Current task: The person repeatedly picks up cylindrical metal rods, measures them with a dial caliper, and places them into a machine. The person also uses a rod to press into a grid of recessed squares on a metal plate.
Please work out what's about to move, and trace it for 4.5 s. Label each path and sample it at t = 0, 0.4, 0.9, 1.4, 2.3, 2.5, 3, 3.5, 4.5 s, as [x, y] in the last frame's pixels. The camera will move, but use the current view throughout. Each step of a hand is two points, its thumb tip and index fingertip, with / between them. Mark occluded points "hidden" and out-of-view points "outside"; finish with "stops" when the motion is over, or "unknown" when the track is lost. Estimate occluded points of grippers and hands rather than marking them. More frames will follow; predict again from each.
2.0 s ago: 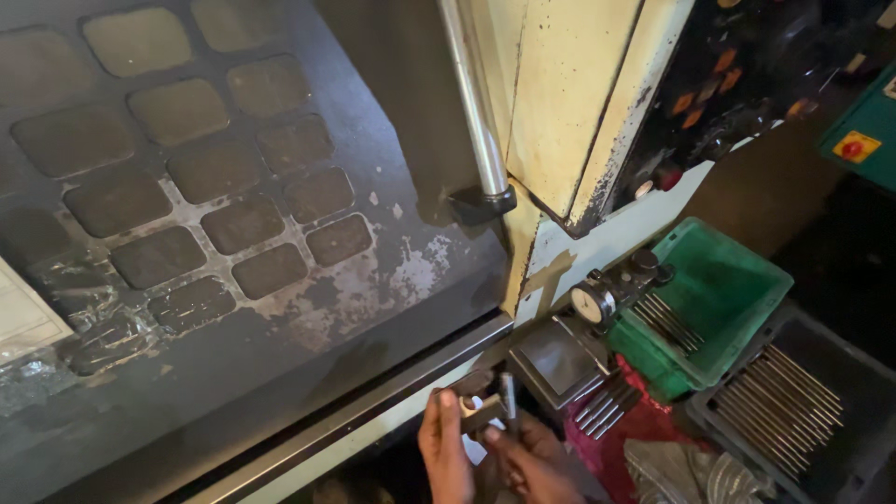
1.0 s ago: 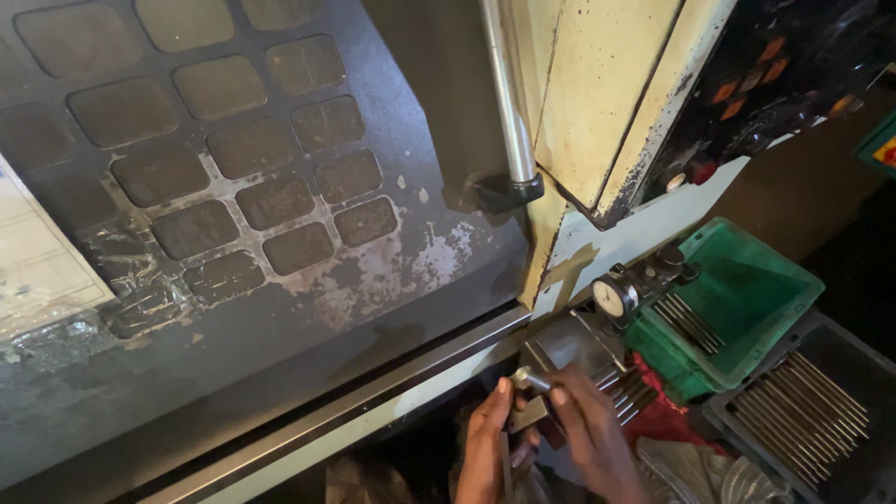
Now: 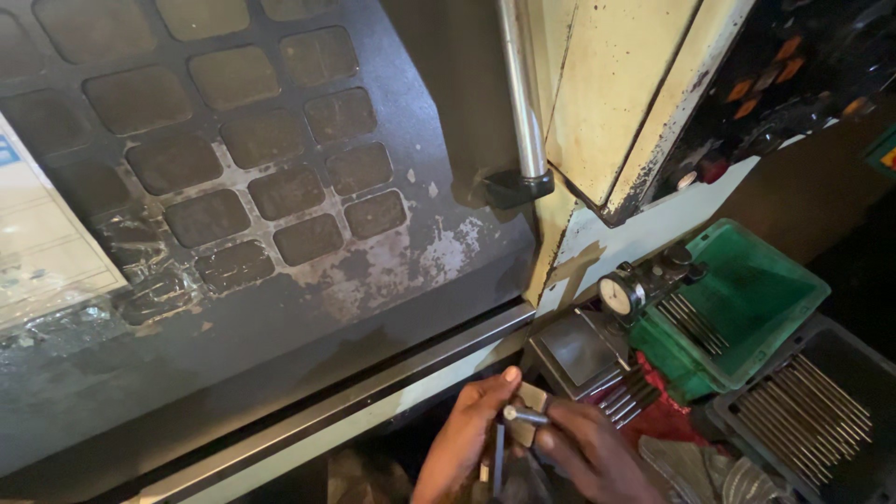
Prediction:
machined steel rod: [538, 419] [538, 453] [559, 466] [544, 356] [500, 404] [503, 399] [532, 404] [647, 348] [674, 324]
small flat metal gauge: [524, 417] [527, 432] [514, 408] [514, 392] hidden hidden hidden hidden hidden
left hand: [509, 371]/[525, 411] [515, 400]/[518, 437] [499, 379]/[507, 413] [489, 360]/[517, 379] [466, 359]/[476, 352] [463, 363]/[474, 354] [445, 365]/[453, 355] [451, 368]/[457, 361] [466, 372]/[473, 366]
right hand: [543, 437]/[538, 403] [525, 474]/[520, 456] [522, 444]/[535, 454] [525, 374]/[545, 336] [496, 421]/[503, 381] [501, 419]/[504, 386] [527, 420]/[529, 398] [643, 357]/[654, 350] [666, 338]/[681, 321]

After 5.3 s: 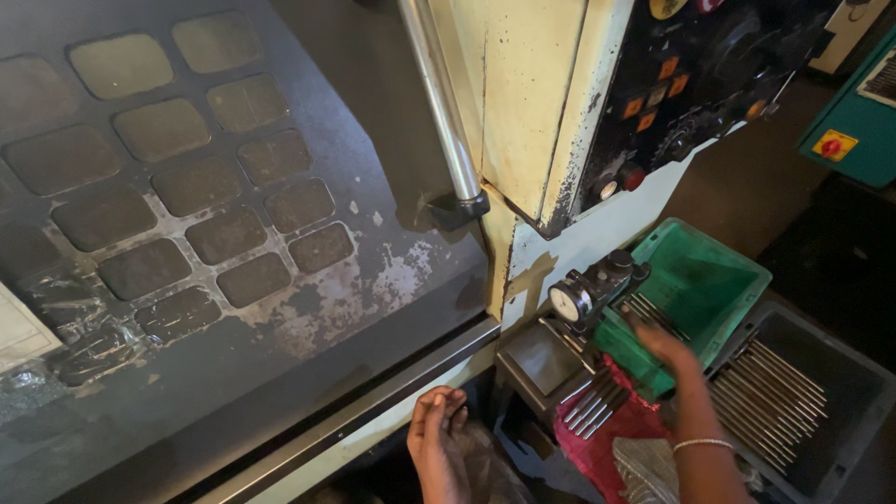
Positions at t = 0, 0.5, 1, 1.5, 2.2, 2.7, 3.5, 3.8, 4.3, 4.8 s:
plain steel rod: [603, 419] [603, 419] [603, 419] [614, 415] [547, 441] [484, 398] [291, 212] [286, 212] [278, 212] [278, 213]
left hand: [439, 399]/[445, 392] [440, 404]/[446, 396] [436, 400]/[442, 393] [455, 400]/[463, 393] [552, 439]/[545, 409] [430, 380]/[386, 325] [259, 210]/[212, 177] stops
right hand: [626, 309]/[637, 317] [607, 399]/[630, 378] [587, 407]/[632, 409] [614, 394]/[609, 403] [564, 420]/[539, 407] [512, 382]/[484, 373] [295, 208]/[284, 170] stops

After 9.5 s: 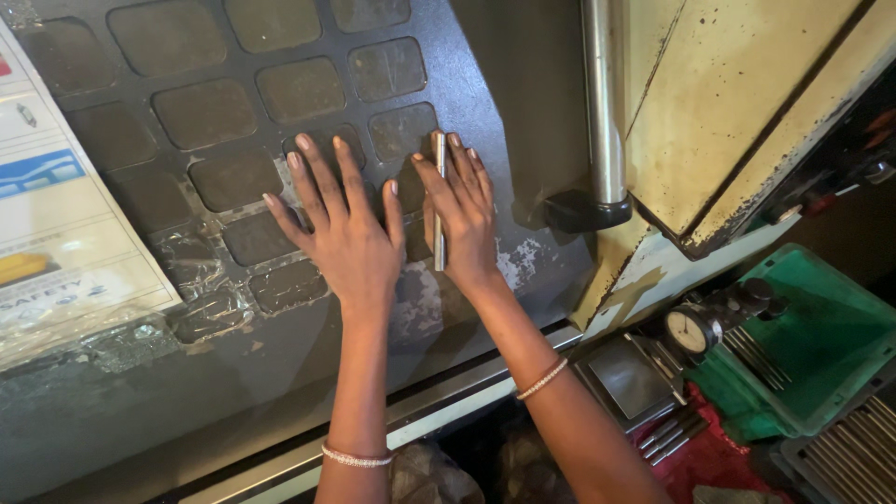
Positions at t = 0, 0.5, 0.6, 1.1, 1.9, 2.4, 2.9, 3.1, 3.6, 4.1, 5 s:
plain steel rod: [440, 203] [440, 205] [436, 206] [432, 209] [428, 212] [427, 205] [424, 211] [422, 215] [440, 210] stops
right hand: [432, 193]/[422, 155] [429, 198]/[420, 157] [425, 199]/[415, 160] [421, 200]/[411, 161] [416, 201]/[412, 169] [411, 195]/[413, 158] [411, 199]/[408, 164] [408, 201]/[406, 165] [427, 192]/[434, 161] stops

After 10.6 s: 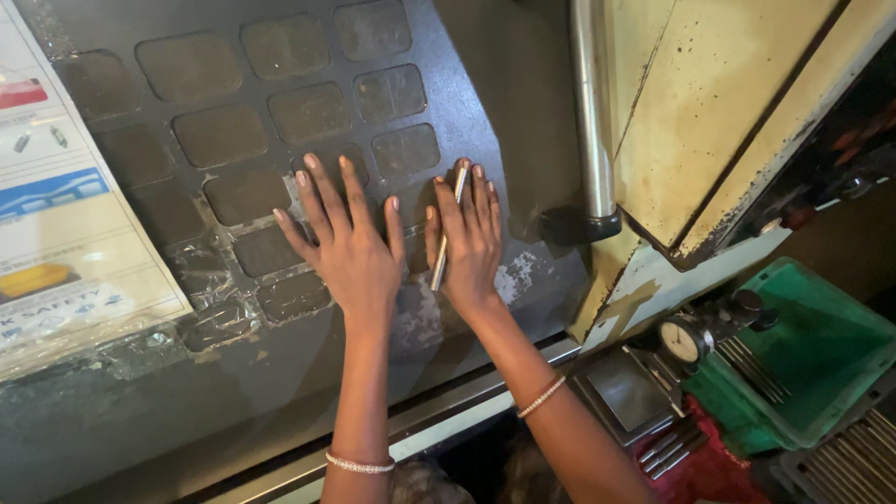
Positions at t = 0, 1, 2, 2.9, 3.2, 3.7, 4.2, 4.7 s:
plain steel rod: [449, 228] [450, 229] [582, 321] [685, 351] [687, 352] [594, 350] [444, 348] [322, 305]
gray sliding machine door with grid window: [326, 174] [326, 174] [326, 174] [354, 232] [314, 240] [47, 323] outside outside
left hand: [390, 201]/[342, 162] [390, 199]/[343, 161] [470, 237]/[470, 189] [620, 161]/[606, 164] [586, 175]/[574, 175] [370, 239]/[363, 239] [91, 299]/[86, 304] outside
right hand: [435, 208]/[443, 179] [437, 208]/[444, 181] [615, 304]/[564, 269] [684, 312]/[661, 327] [689, 315]/[659, 331] [584, 318]/[568, 333] [435, 323]/[416, 333] [324, 267]/[298, 309]

